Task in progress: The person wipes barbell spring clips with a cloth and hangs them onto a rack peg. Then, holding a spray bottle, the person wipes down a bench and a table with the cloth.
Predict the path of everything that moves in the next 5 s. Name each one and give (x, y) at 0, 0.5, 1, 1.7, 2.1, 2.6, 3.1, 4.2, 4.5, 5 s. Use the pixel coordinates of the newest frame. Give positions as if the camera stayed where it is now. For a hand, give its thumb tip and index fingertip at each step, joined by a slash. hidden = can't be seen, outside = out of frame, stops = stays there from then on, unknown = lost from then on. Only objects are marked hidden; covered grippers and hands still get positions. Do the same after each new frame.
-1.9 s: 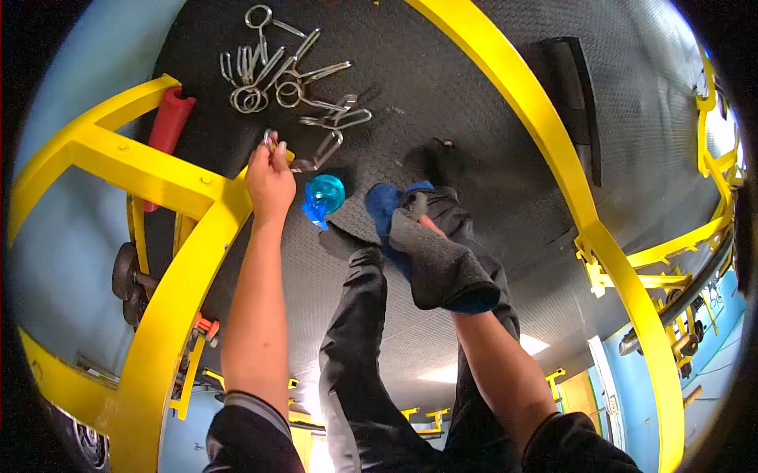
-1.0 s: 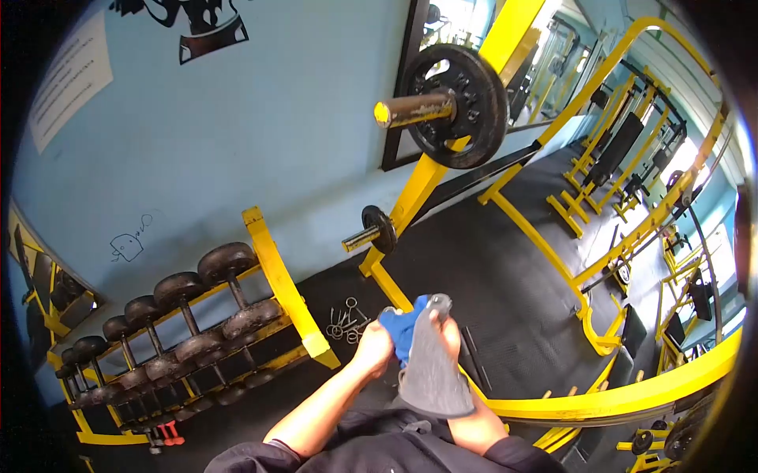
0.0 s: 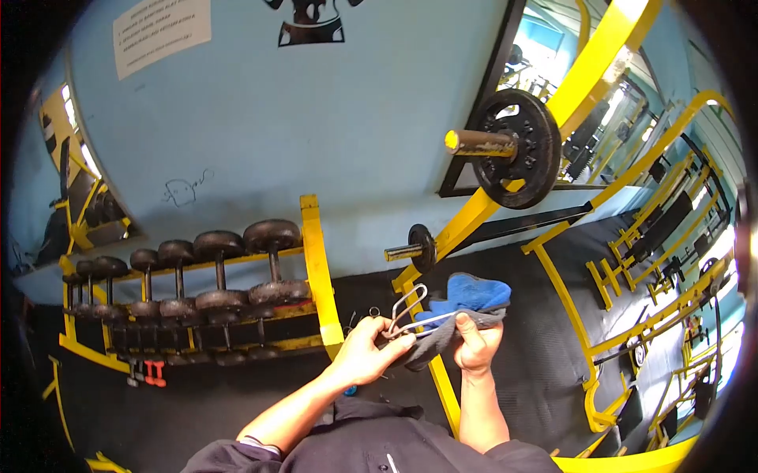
grey and blue cloth: (464, 307) (423, 344) (399, 360) (400, 340) (385, 314) (386, 332) (430, 340) (344, 361) (347, 340) (378, 382)
metal spring clip: (409, 317) (391, 311) (388, 320) (374, 320) (372, 325) (370, 329) (367, 334) (322, 370) (326, 359) (344, 382)
left hand: (410, 341)/(395, 334) (381, 339)/(383, 315) (382, 343)/(377, 318) (370, 303)/(358, 312) (376, 290)/(363, 305) (385, 303)/(371, 313) (374, 303)/(356, 309) (335, 377)/(316, 358) (338, 377)/(314, 347) (334, 387)/(338, 334)
right hand: (460, 313)/(468, 299) (447, 352)/(433, 329) (402, 368)/(404, 348) (401, 330)/(397, 317) (394, 328)/(392, 315) (401, 346)/(400, 338) (444, 335)/(445, 325) (348, 348)/(337, 342) (356, 327)/(341, 323) (340, 374)/(328, 364)

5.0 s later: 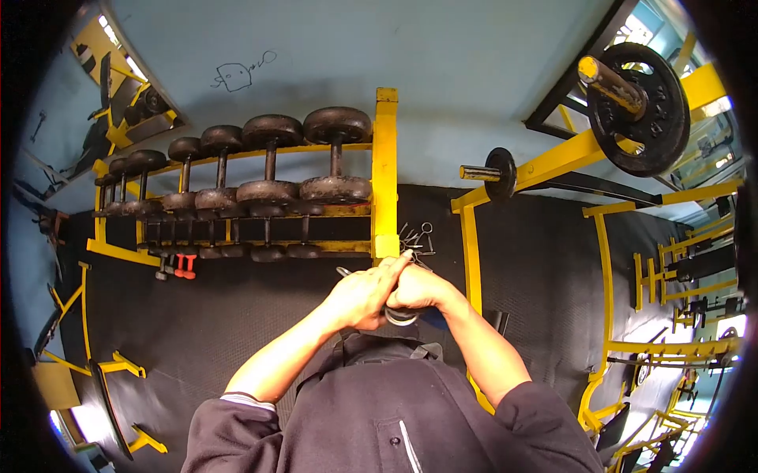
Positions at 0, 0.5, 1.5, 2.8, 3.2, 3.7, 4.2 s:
grey and blue cloth: (431, 317) (431, 290) (452, 283) (546, 166) (562, 161) (558, 178) (531, 208)
metal spring clip: (397, 312) (392, 268) (413, 285) (577, 90) (583, 92) (599, 98) (613, 112)
left hand: (382, 315)/(404, 254) (407, 277)/(380, 247) (429, 269)/(428, 256) (580, 104)/(567, 52) (591, 108)/(587, 89) (603, 110)/(595, 92) (612, 117)/(605, 96)
right hand: (391, 299)/(380, 284) (437, 283)/(450, 267) (483, 279)/(481, 263) (559, 138)/(569, 132) (579, 139)/(588, 132) (579, 145)/(587, 143) (552, 201)/(552, 194)

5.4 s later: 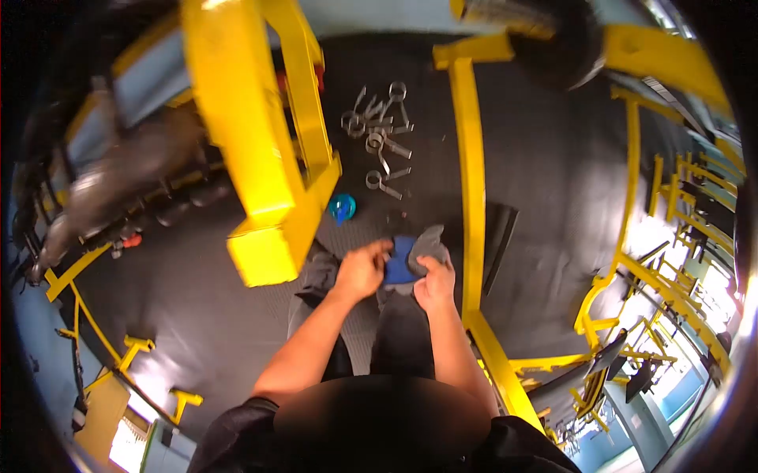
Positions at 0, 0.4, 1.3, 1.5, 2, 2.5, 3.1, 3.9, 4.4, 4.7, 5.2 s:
grey and blue cloth: (412, 257) (409, 238) (439, 278) (447, 351) (577, 456) hidden outside hidden hidden hidden hidden
metal spring clip: (383, 181) (383, 181) (439, 245) (447, 317) hidden hidden hidden outside hidden hidden outside
left hand: (383, 257)/(388, 245) (386, 209)/(382, 216) (426, 270)/(417, 271) (417, 334)/(406, 341) unknown
right hand: (421, 260)/(427, 242) (414, 249)/(415, 238) (440, 291)/(455, 265) (440, 360)/(468, 341) (572, 452)/(598, 454) unknown

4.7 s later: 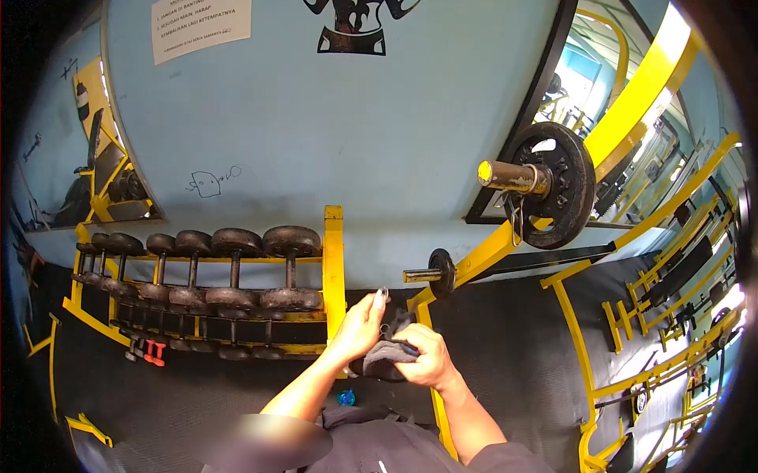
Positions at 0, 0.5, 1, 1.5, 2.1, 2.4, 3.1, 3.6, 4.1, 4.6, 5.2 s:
grey and blue cloth: (390, 352) (406, 336) (427, 367) (484, 301) (474, 250) (472, 275) (476, 299) (468, 299) (414, 365) (393, 394) (405, 405)
metal spring clip: (381, 325) (373, 373) (421, 289) (490, 244) (485, 178) (481, 186) (506, 193) (517, 193) stops
left hand: (383, 299)/(386, 302) (406, 322)/(410, 317) (427, 257)/(433, 258) (439, 235)/(418, 195) (467, 226)/(469, 173) (462, 222)/(469, 169) (513, 203)/(507, 186) (475, 297)/(470, 252) (416, 380)/(407, 359) (374, 399)/(367, 398) (372, 380)/(368, 380)
right hand: (396, 358)/(395, 343) (394, 327)/(410, 312) (426, 359)/(446, 304) (491, 250)/(488, 256) (491, 206)/(498, 203) (488, 255)/(494, 240) (494, 257)/(499, 260) (469, 303)/(473, 294) (421, 366)/(410, 366) (397, 394)/(396, 395) (401, 407)/(403, 408)

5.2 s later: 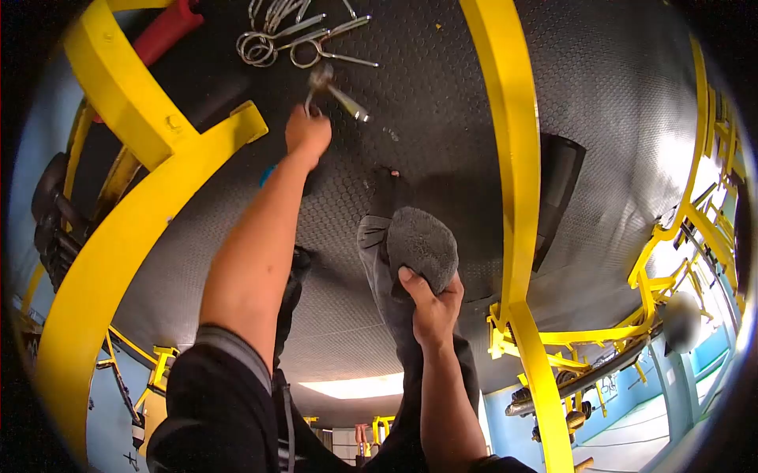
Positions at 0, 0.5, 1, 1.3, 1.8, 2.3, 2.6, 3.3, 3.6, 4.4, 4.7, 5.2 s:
grey and blue cloth: (420, 248) outside hidden hidden hidden hidden hidden hidden hidden hidden hidden hidden
left hand: (321, 116)/(315, 116) outside unknown
right hand: (406, 271)/(416, 255) outside unknown

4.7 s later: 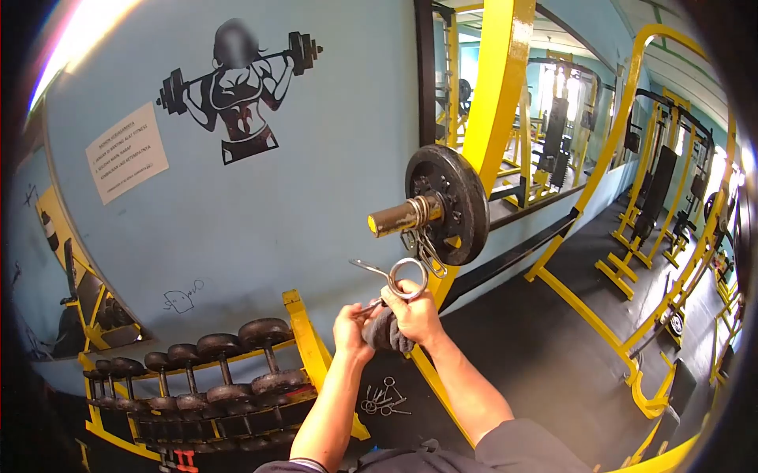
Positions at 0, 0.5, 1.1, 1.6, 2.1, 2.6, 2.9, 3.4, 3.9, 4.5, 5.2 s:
grey and blue cloth: (386, 331) (395, 291) (417, 340) (437, 391) (416, 455) (415, 454) (422, 449) (443, 403) (466, 365) (436, 433) (457, 378)
metal spring clip: (399, 280) (375, 232) (411, 231) stops
metal spring clip: (391, 409) (391, 409) (391, 409) (391, 409) (391, 409) (388, 420) (404, 433) (434, 403) (401, 388) (388, 391) (432, 386)
left hand: (360, 304)/(369, 301) (377, 256)/(360, 234) (408, 238)/(401, 230) (424, 384)/(414, 376) (395, 429)/(387, 421) (386, 430)/(381, 427) (400, 444)/(396, 443) (427, 411)/(423, 416) (380, 372)/(387, 384) (377, 364)/(364, 384) (425, 399)/(428, 379)
right hand: (386, 291)/(385, 296) (380, 251)/(379, 247) (408, 314)/(419, 309) (448, 388)/(443, 383) (421, 452)/(418, 455) (414, 453)/(412, 454) (420, 449)/(419, 450) (441, 406)/(449, 401) (469, 365)/(461, 362) (424, 449)/(434, 437) (428, 390)/(435, 377)

